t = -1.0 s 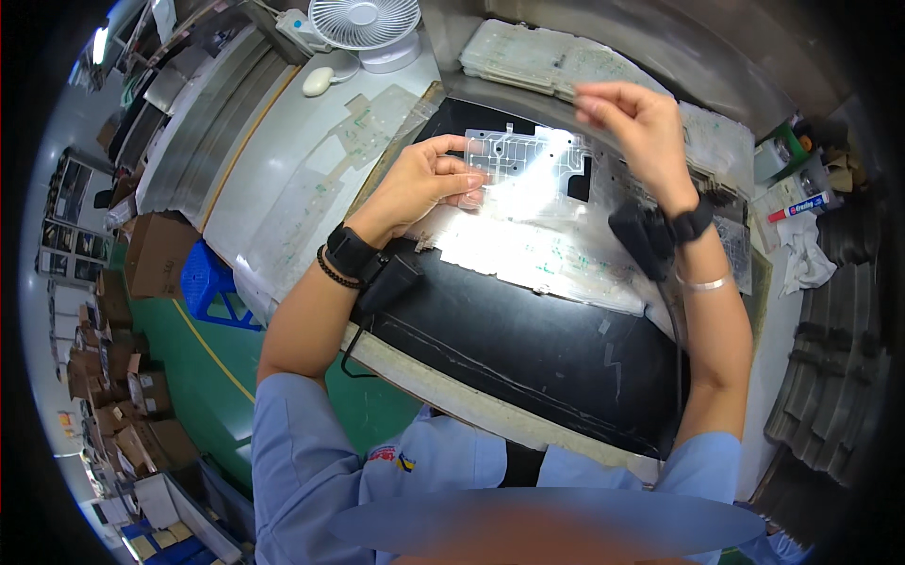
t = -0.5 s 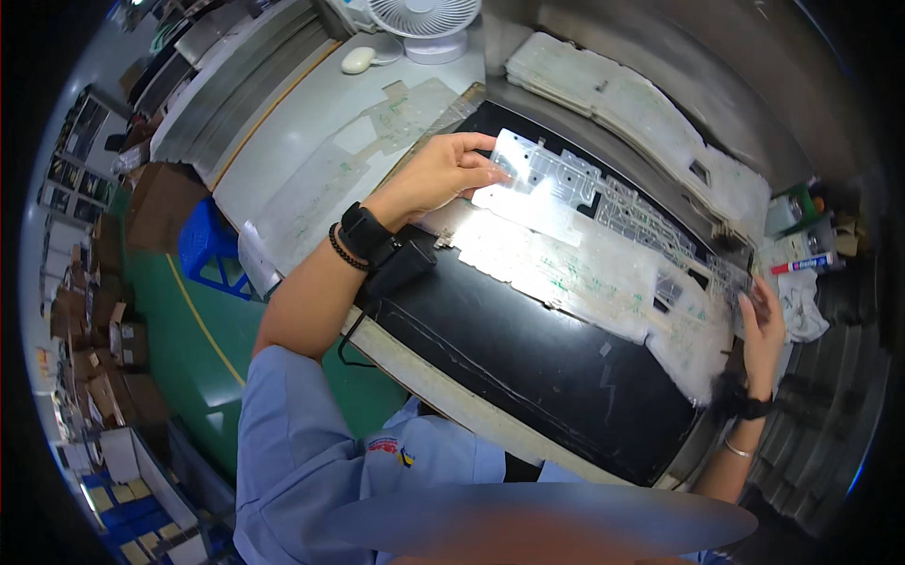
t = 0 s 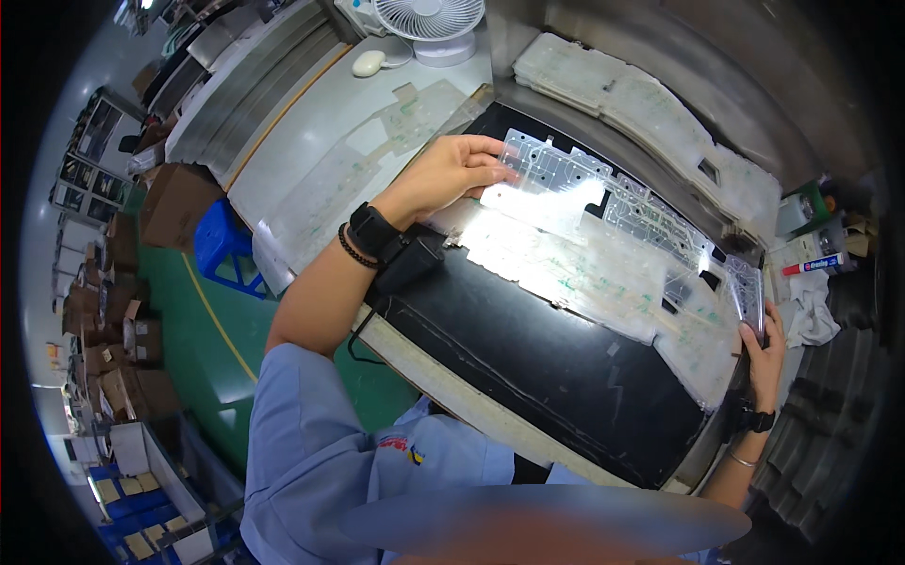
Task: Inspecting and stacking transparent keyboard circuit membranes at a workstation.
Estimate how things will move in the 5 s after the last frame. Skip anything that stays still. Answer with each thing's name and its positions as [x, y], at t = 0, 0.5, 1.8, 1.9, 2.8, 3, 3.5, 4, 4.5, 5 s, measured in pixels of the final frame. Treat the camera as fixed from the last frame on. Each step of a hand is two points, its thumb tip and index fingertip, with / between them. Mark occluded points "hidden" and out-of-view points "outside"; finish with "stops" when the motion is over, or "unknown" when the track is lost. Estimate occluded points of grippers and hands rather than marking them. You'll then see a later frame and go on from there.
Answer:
transparent keyboard circuit membrane: [636, 222] [644, 228] [624, 215] [626, 218] [620, 215] [631, 219] [621, 215] [620, 211] [632, 236] [632, 214]
left hand: [504, 173]/[514, 156] [502, 165]/[514, 153] [491, 157]/[501, 144] [493, 157]/[502, 145] [488, 158]/[497, 147] [492, 156]/[501, 145] [488, 158]/[498, 146] [482, 146]/[492, 133] [475, 137]/[481, 123] [479, 136]/[478, 105]
right hand: [746, 330]/[763, 303] [777, 337]/[777, 321] [735, 280]/[753, 237] [678, 235]/[691, 178] [634, 210]/[638, 201] [544, 436]/[529, 421] [740, 333]/[761, 296] [749, 327]/[773, 299] [748, 345]/[753, 340] [772, 341]/[766, 337]

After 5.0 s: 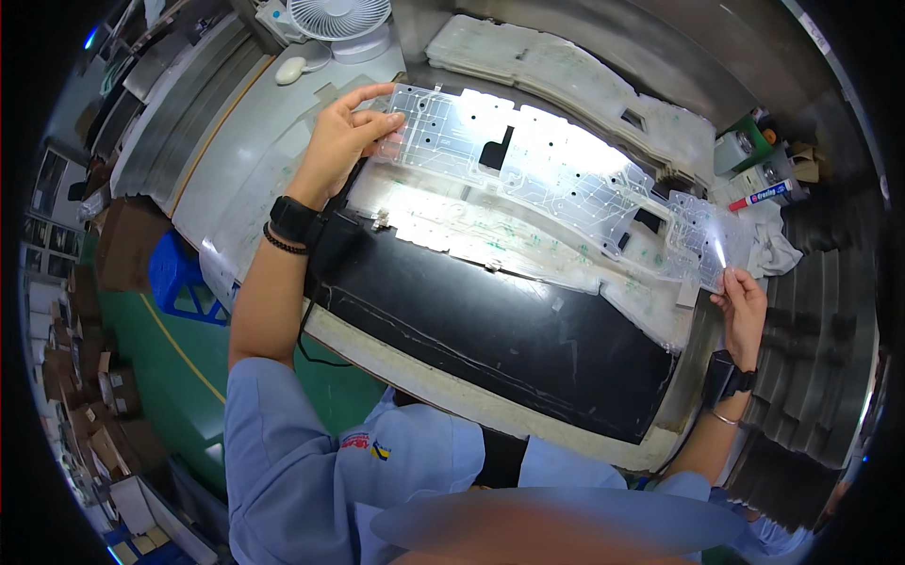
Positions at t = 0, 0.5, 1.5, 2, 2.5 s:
transparent keyboard circuit membrane: [557, 169] [577, 177] [534, 165] [531, 169] [527, 169]
left hand: [395, 119]/[393, 91] [411, 128]/[406, 83] [360, 104]/[356, 78] stops
right hand: [730, 275]/[724, 271] [736, 274]/[731, 267] [701, 283]/[699, 254] [699, 285]/[696, 259] [696, 287]/[692, 261]

